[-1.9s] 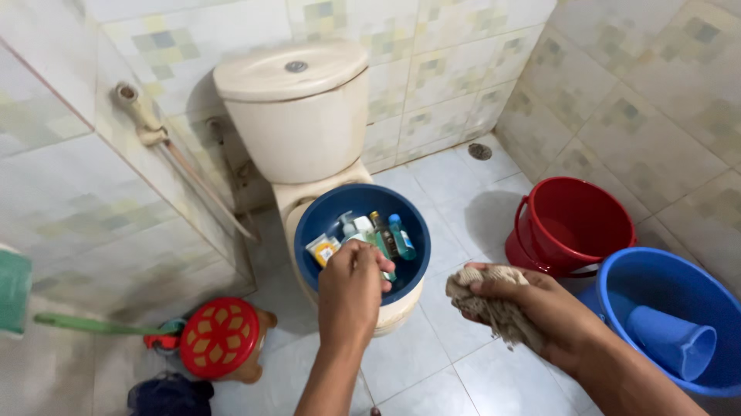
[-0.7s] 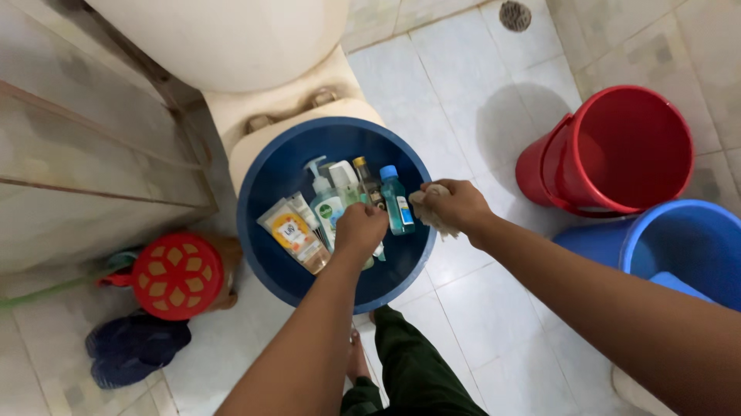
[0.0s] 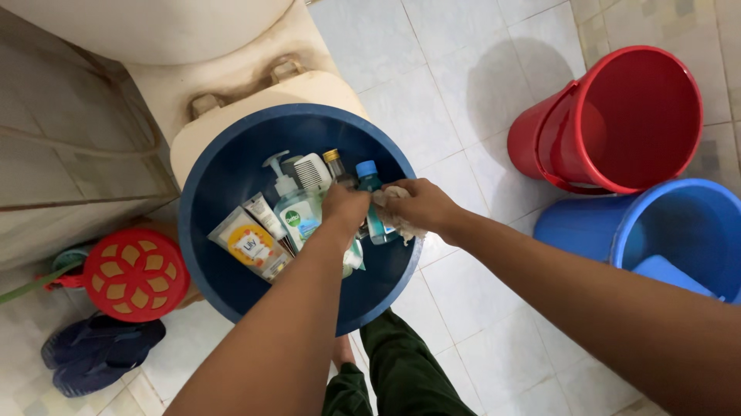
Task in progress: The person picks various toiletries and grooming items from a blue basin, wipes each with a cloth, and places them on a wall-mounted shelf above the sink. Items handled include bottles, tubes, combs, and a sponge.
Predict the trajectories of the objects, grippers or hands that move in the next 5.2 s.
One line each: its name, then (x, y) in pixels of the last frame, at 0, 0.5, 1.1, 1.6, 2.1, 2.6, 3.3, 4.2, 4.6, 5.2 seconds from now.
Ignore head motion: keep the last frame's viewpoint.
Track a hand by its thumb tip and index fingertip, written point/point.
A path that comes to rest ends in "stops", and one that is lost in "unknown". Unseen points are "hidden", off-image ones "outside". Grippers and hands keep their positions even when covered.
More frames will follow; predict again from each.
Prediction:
beige knitted cloth: (395, 210) (401, 216) (379, 217) (410, 120) hidden hidden hidden hidden hidden hidden
mouthwash bottle with blue cap: (375, 205) (380, 210) (359, 228) outside hidden hidden hidden hidden hidden hidden
left hand: (365, 195)/(356, 189) (373, 196)/(373, 201) (351, 195)/(366, 206) (328, 215)/(343, 197) outside/(354, 406) unknown
right hand: (384, 204)/(382, 192) (387, 203)/(385, 199) (366, 216)/(368, 208) (427, 72)/(375, 2) unknown

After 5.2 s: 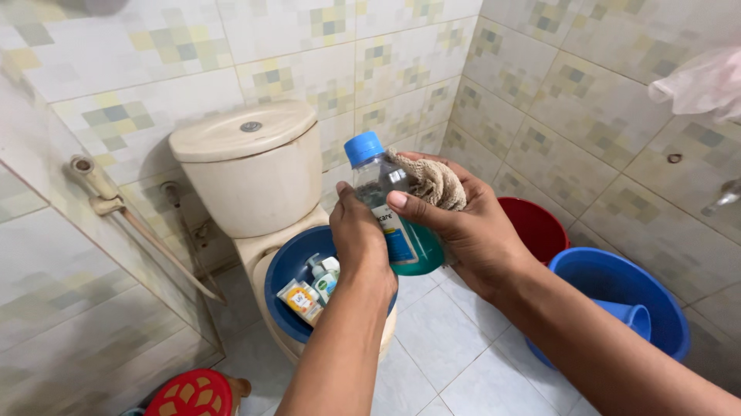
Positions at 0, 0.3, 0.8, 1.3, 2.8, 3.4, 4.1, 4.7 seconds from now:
beige knitted cloth: (433, 185) (475, 189) (525, 248) (712, 249) outside outside outside outside
mouthwash bottle with blue cap: (393, 208) (412, 201) (503, 142) (615, 149) outside outside outside outside
left hand: (337, 184)/(370, 180) (343, 169)/(413, 176) (520, 72)/(498, 127) (675, 81)/(630, 126) outside outside outside outside
right hand: (398, 199)/(395, 159) (436, 186)/(443, 178) (544, 190)/(504, 193) (739, 167)/(688, 218) outside outside outside outside

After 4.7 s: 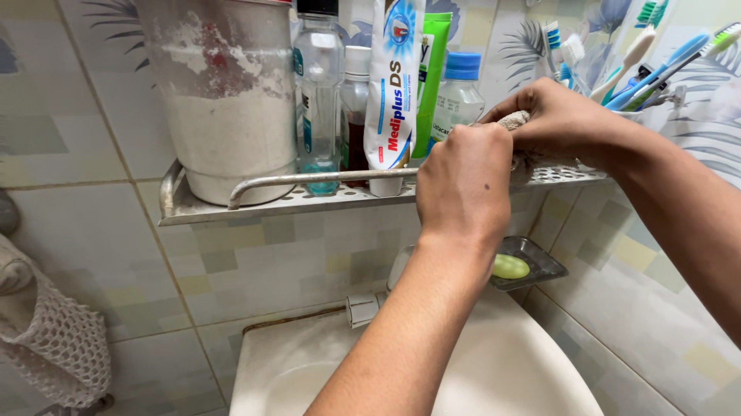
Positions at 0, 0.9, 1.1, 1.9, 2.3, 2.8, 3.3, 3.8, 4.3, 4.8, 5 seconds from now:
beige knitted cloth: (516, 141) (554, 133) (596, 150) outside outside hidden hidden hidden hidden hidden hidden
left hand: (480, 159)/(485, 161) (504, 198)/(509, 204) (537, 231)/(527, 250) outside unknown
right hand: (495, 145)/(485, 135) (521, 106)/(519, 111) (565, 108)/(552, 116) outside outside outside unknown

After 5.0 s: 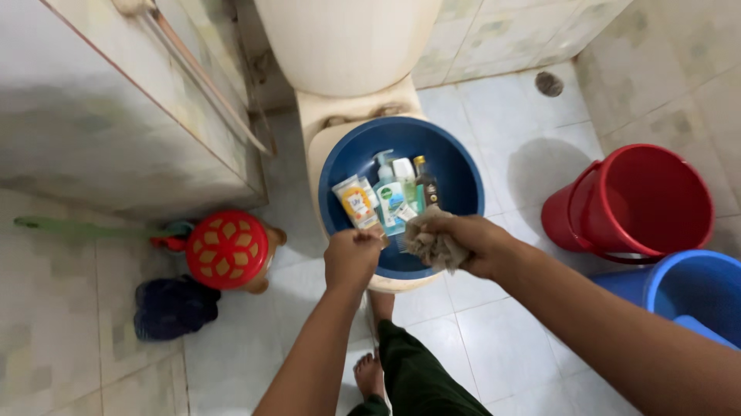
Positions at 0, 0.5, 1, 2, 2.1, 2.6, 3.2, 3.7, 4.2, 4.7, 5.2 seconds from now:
beige knitted cloth: (433, 240) (391, 217) (385, 220) (400, 215) (405, 210) (451, 193) (522, 154) (607, 73) (703, 166) outside outside
orange and white Lily face wash tube: (359, 207) (359, 207) (355, 207) (374, 193) (380, 188) (409, 200) (451, 195) (540, 178) (616, 141) (653, 105) (727, 181)
left hand: (378, 237)/(373, 241) (366, 207)/(357, 215) (354, 215)/(348, 219) (381, 214)/(383, 203) (385, 202)/(388, 199) (386, 178)/(401, 178) (413, 140)/(479, 168) (496, 82)/(566, 134) (581, 28)/(651, 74) (633, 28)/(688, 82) outside
right hand: (426, 221)/(419, 226) (384, 216)/(384, 208) (377, 223)/(374, 213) (392, 225)/(392, 209) (397, 222)/(394, 207) (449, 175)/(434, 181) (531, 139)/(507, 136) (601, 99)/(595, 28) (715, 207)/(681, 147) outside/(738, 225) outside

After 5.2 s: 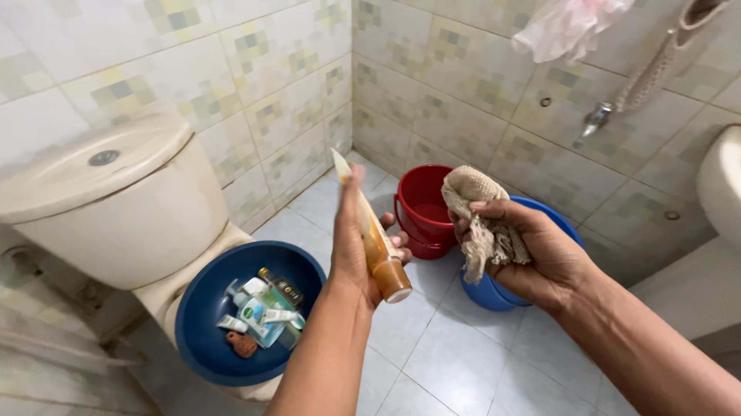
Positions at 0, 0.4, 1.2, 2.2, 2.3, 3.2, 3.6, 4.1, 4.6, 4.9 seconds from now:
beige knitted cloth: (480, 220) (530, 152) (624, 175) outside outside outside outside outside outside outside
orange and white Lily face wash tube: (372, 229) (450, 212) (582, 205) outside outside outside outside outside outside outside
left hand: (352, 171)/(362, 188) (415, 161)/(465, 164) (551, 154)/(604, 151) outside outside outside outside outside outside outside
right hand: (479, 204)/(461, 194) (542, 126)/(511, 110) (648, 205)/(606, 156) outside outside outside outside outside outside outside

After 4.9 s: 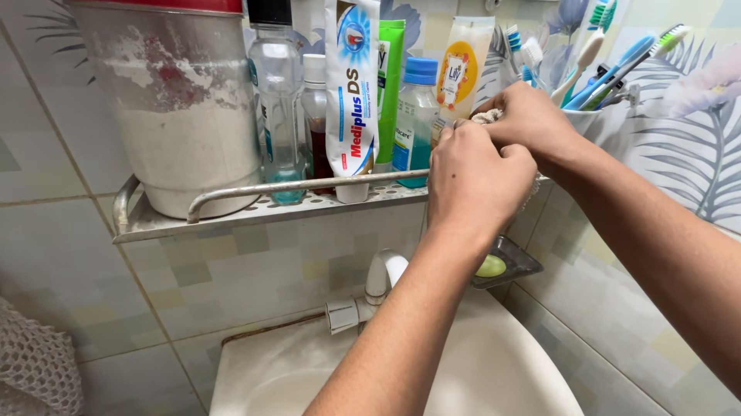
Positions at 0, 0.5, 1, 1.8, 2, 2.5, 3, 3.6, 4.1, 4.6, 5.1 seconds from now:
beige knitted cloth: (487, 118) (487, 118) (528, 130) outside outside hidden hidden hidden hidden hidden hidden
orange and white Lily face wash tube: (460, 81) (457, 83) (457, 109) (457, 109) (457, 109) (457, 109) (457, 109) hidden hidden hidden hidden
left hand: (501, 147)/(485, 143) (505, 147)/(493, 154) (509, 134)/(472, 110) outside outside outside unknown
right hand: (472, 133)/(478, 120) (476, 134)/(476, 127) (497, 111)/(500, 122) outside/(681, 375) outside unknown

